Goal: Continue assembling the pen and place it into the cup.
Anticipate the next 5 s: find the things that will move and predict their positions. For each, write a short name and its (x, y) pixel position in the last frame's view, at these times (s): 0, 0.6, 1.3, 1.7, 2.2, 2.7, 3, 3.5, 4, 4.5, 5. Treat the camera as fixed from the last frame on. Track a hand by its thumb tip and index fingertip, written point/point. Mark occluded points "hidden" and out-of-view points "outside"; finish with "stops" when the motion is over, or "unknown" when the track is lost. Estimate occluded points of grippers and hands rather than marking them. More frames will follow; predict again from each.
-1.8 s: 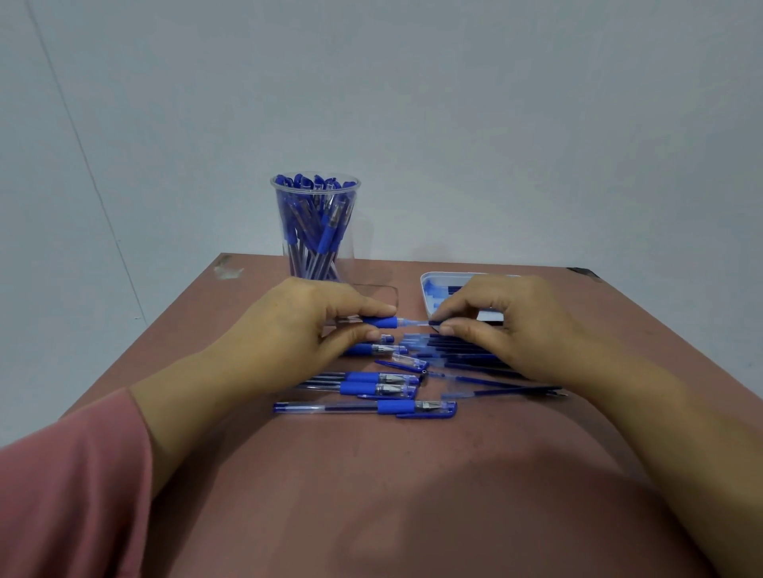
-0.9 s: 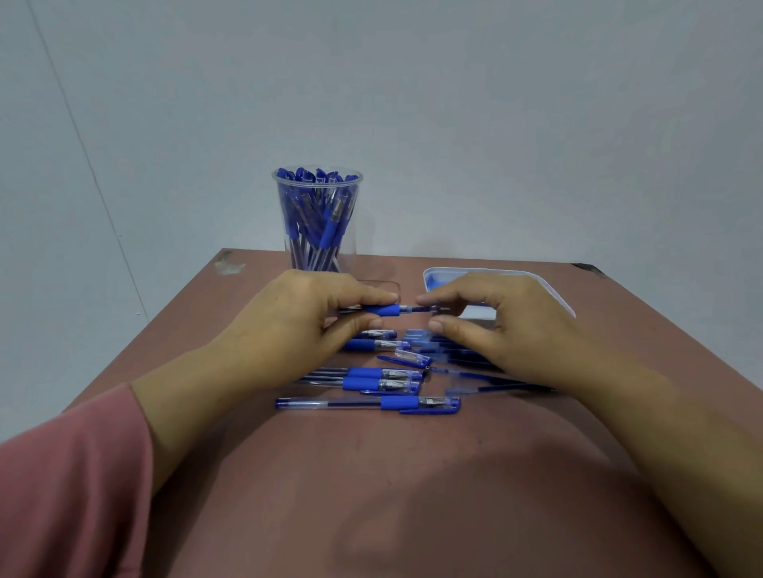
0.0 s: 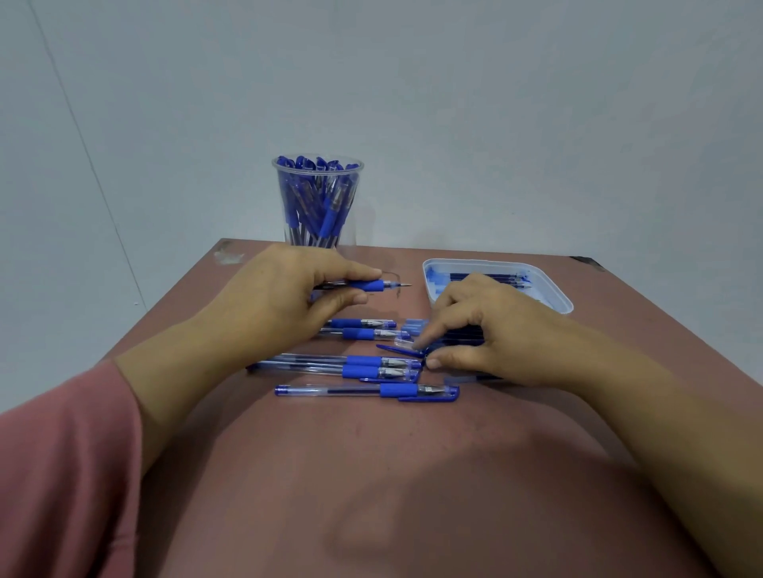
blue gel pen with rubber grip: (346, 285) (360, 295) (369, 299) (369, 296) (370, 296) (369, 297) (370, 300) (353, 289) (350, 284) (353, 286) (363, 298)
small metal pen tip cone: (426, 358) (430, 295) (425, 298) (425, 293) (420, 294) (425, 297) (421, 299) (407, 287) (405, 281) (407, 285) hidden
clear pen cap with blue clip: (403, 348) (403, 348) (403, 348) (403, 348) (403, 348) (403, 348) (403, 348) (401, 346) (401, 338) (435, 295) (430, 298)
left hand: (366, 292)/(382, 268) (371, 303)/(395, 275) (387, 307)/(405, 282) (384, 300)/(405, 275) (392, 300)/(408, 277) (386, 303)/(407, 277) (390, 305)/(405, 282) (373, 295)/(393, 270) (371, 291)/(390, 267) (370, 294)/(390, 265) (377, 307)/(397, 280)
right hand: (422, 361)/(405, 344) (433, 302)/(432, 294) (419, 305)/(420, 292) (424, 305)/(425, 285) (423, 293)/(418, 289) (414, 311)/(409, 272) (418, 300)/(411, 288) (409, 347)/(409, 337) (406, 342)/(401, 330) (442, 306)/(441, 297) (436, 304)/(431, 297)

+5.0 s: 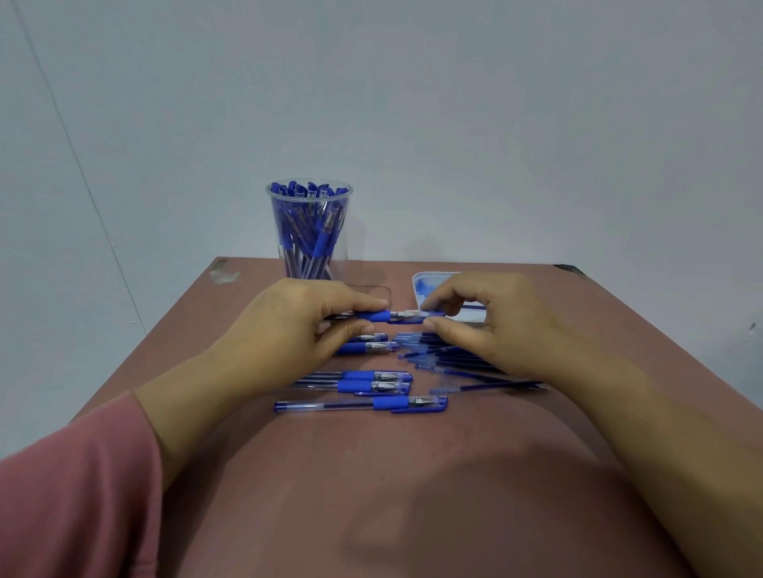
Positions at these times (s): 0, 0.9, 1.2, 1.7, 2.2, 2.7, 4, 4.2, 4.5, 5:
blue gel pen with rubber grip: (355, 316) (395, 311) (422, 276) (381, 157) (322, 241) (320, 242) hidden hidden hidden hidden
clear pen cap with blue clip: (417, 316) (436, 296) (482, 259) (432, 128) hidden hidden hidden hidden hidden hidden
second blue gel pen with rubber grip: (361, 405) (361, 405) (361, 405) (361, 405) (361, 405) (361, 405) (383, 321) (373, 317) (357, 322) (354, 323)
second clear pen cap with blue clip: (427, 404) (427, 404) (427, 404) (427, 404) (427, 404) (427, 404) (438, 315) (423, 310) (408, 319) (407, 313)
left hand: (369, 324)/(387, 298) (385, 348)/(363, 280) (374, 413)/(332, 319) (369, 407)/(335, 320) (368, 406)/(336, 318) (369, 406)/(337, 319) (405, 329)/(409, 314) (381, 322)/(400, 300) (385, 327)/(391, 307) (376, 321)/(403, 305)
right hand: (424, 320)/(419, 314) (429, 298)/(428, 292) (469, 262)/(468, 251) (430, 127)/(444, 106) (319, 181)/(316, 200) (403, 327)/(396, 319) (419, 325)/(428, 309) (417, 317)/(410, 304) (404, 328)/(411, 313) (423, 310)/(426, 304)

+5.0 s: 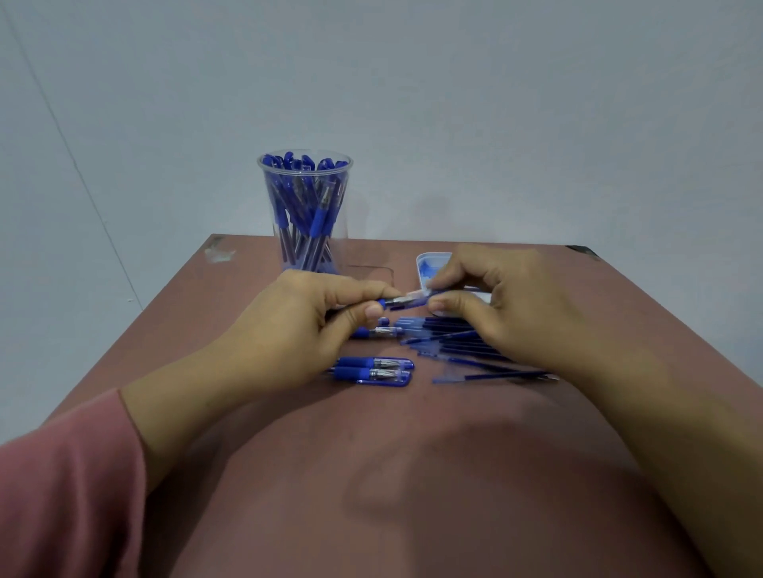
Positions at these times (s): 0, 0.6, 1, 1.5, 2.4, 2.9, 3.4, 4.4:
second blue gel pen with rubber grip: (352, 309) (335, 303) (336, 299) (356, 315) (354, 314) (351, 311) (351, 306) (337, 300)
second clear pen cap with blue clip: (409, 299) (392, 350) (384, 353) stops
second small metal pen tip cone: hidden (385, 303) (390, 301) (405, 314) (409, 316) (403, 311) (410, 306) (420, 363)
left hand: (375, 307)/(405, 290) (357, 311)/(372, 288) (364, 306)/(374, 287) (380, 319)/(395, 299) (378, 321)/(389, 299) (375, 323)/(389, 298) (375, 315)/(387, 291) (359, 307)/(372, 285)
right hand: (427, 296)/(430, 290) (395, 346)/(394, 335) (476, 290)/(472, 280) (400, 318)/(399, 320) (395, 328)/(399, 312) (398, 306)/(399, 319) (398, 320)/(389, 297) (417, 368)/(401, 354)

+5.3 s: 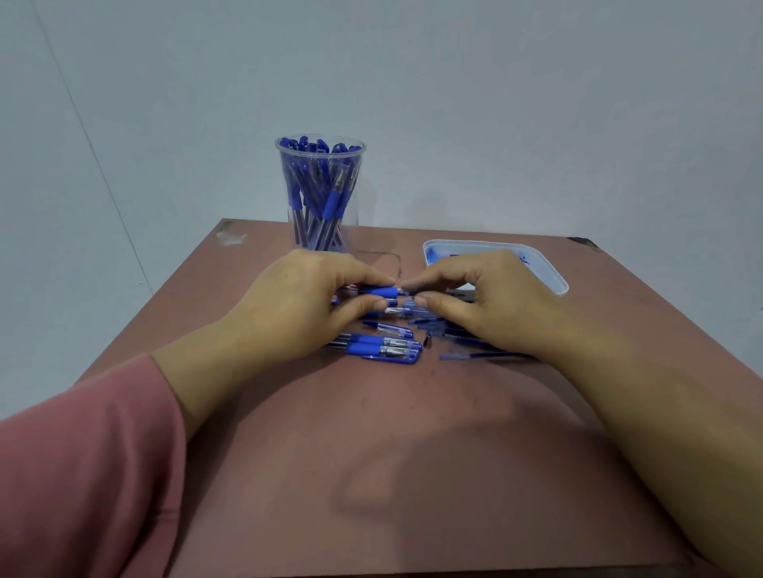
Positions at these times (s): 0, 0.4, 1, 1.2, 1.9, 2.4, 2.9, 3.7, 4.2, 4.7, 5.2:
second blue gel pen with rubber grip: (360, 291) (360, 293) (353, 283) (353, 285) (351, 285) (349, 284) (350, 277) (351, 279) (363, 286) (362, 286) (356, 283)
second blue ink refill: (409, 292) (427, 294) (472, 303) (467, 306) hidden hidden hidden hidden hidden hidden hidden
third blue ink refill: (476, 273) (476, 273) (476, 273) (476, 273) (488, 272) (497, 263) (476, 258) (456, 276) (443, 279) (425, 279) (410, 277)
left hand: (383, 300)/(398, 278) (381, 301)/(395, 279) (375, 291)/(386, 270) (374, 293)/(386, 272) (376, 293)/(386, 274) (373, 293)/(385, 272) (374, 287)/(383, 264) (374, 288)/(385, 267) (390, 294)/(398, 274) (389, 294)/(396, 274) (382, 289)/(392, 268)
right hand: (414, 299)/(398, 285) (421, 300)/(402, 289) (469, 313)/(459, 309) (465, 323)/(454, 313) (489, 271)/(481, 263) (485, 260)/(484, 261) (468, 272)/(457, 269) (458, 288)/(447, 284) (438, 296)/(435, 289) (429, 296)/(416, 284) (433, 310)/(426, 289)

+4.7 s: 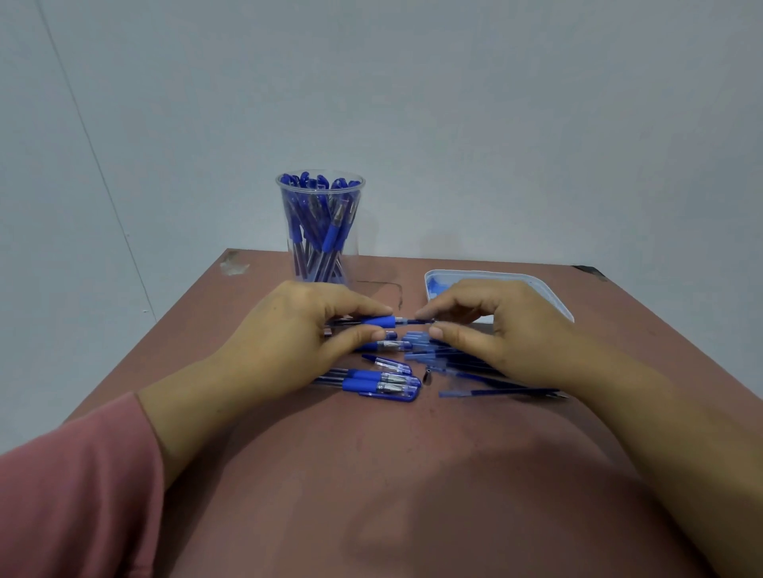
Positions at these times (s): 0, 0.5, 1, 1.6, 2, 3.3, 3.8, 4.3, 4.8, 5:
second blue gel pen with rubber grip: (359, 321) (353, 317) (353, 318) (363, 320) (364, 321) (365, 319) (326, 293) (324, 289) (328, 290) (332, 294)
second clear pen cap with blue clip: (390, 364) (390, 364) (390, 364) (390, 364) (390, 364) (390, 364) (390, 364) (384, 358) (410, 341) (428, 308)
second small metal pen tip cone: (427, 378) (427, 378) (431, 365) (421, 320) (421, 319) (420, 316) (378, 290) (378, 286) (380, 286) (386, 292)
left hand: (385, 329)/(394, 308) (379, 323)/(390, 301) (379, 325)/(390, 304) (384, 329)/(396, 305) (383, 329)/(397, 305) (384, 327)/(398, 300) (347, 304)/(362, 277) (343, 298)/(359, 272) (348, 300)/(363, 274) (351, 305)/(368, 278)
right hand: (427, 330)/(413, 318) (431, 345)/(424, 324) (425, 358)/(423, 356) (412, 332)/(416, 316) (412, 332)/(410, 307) (408, 328)/(405, 301) (395, 339)/(394, 316) (381, 362)/(380, 352) (391, 354)/(395, 340) (424, 319)/(428, 314)

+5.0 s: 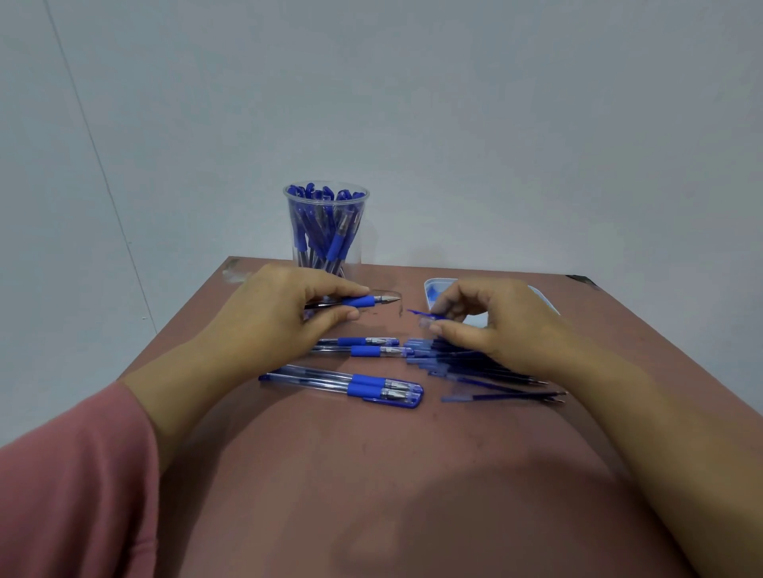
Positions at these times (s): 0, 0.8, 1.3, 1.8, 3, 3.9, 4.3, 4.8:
second blue gel pen with rubber grip: (337, 301) (359, 317) (365, 322) (437, 290) (341, 187) (328, 245) hidden hidden
second clear pen cap with blue clip: (430, 315) (418, 316) (419, 317) (488, 261) (361, 131) (336, 195) hidden hidden
left hand: (355, 312)/(372, 286) (374, 328)/(393, 301) (382, 328)/(392, 304) (371, 415)/(340, 323) (365, 402)/(340, 317) (365, 402)/(340, 319) (366, 403)/(340, 319) (363, 394)/(342, 323)
right hand: (426, 325)/(431, 321) (415, 321)/(396, 300) (412, 319)/(398, 309) (473, 265)/(467, 262) (357, 155)/(366, 118) (340, 189)/(332, 188) (368, 225)/(364, 203) (386, 350)/(386, 340)

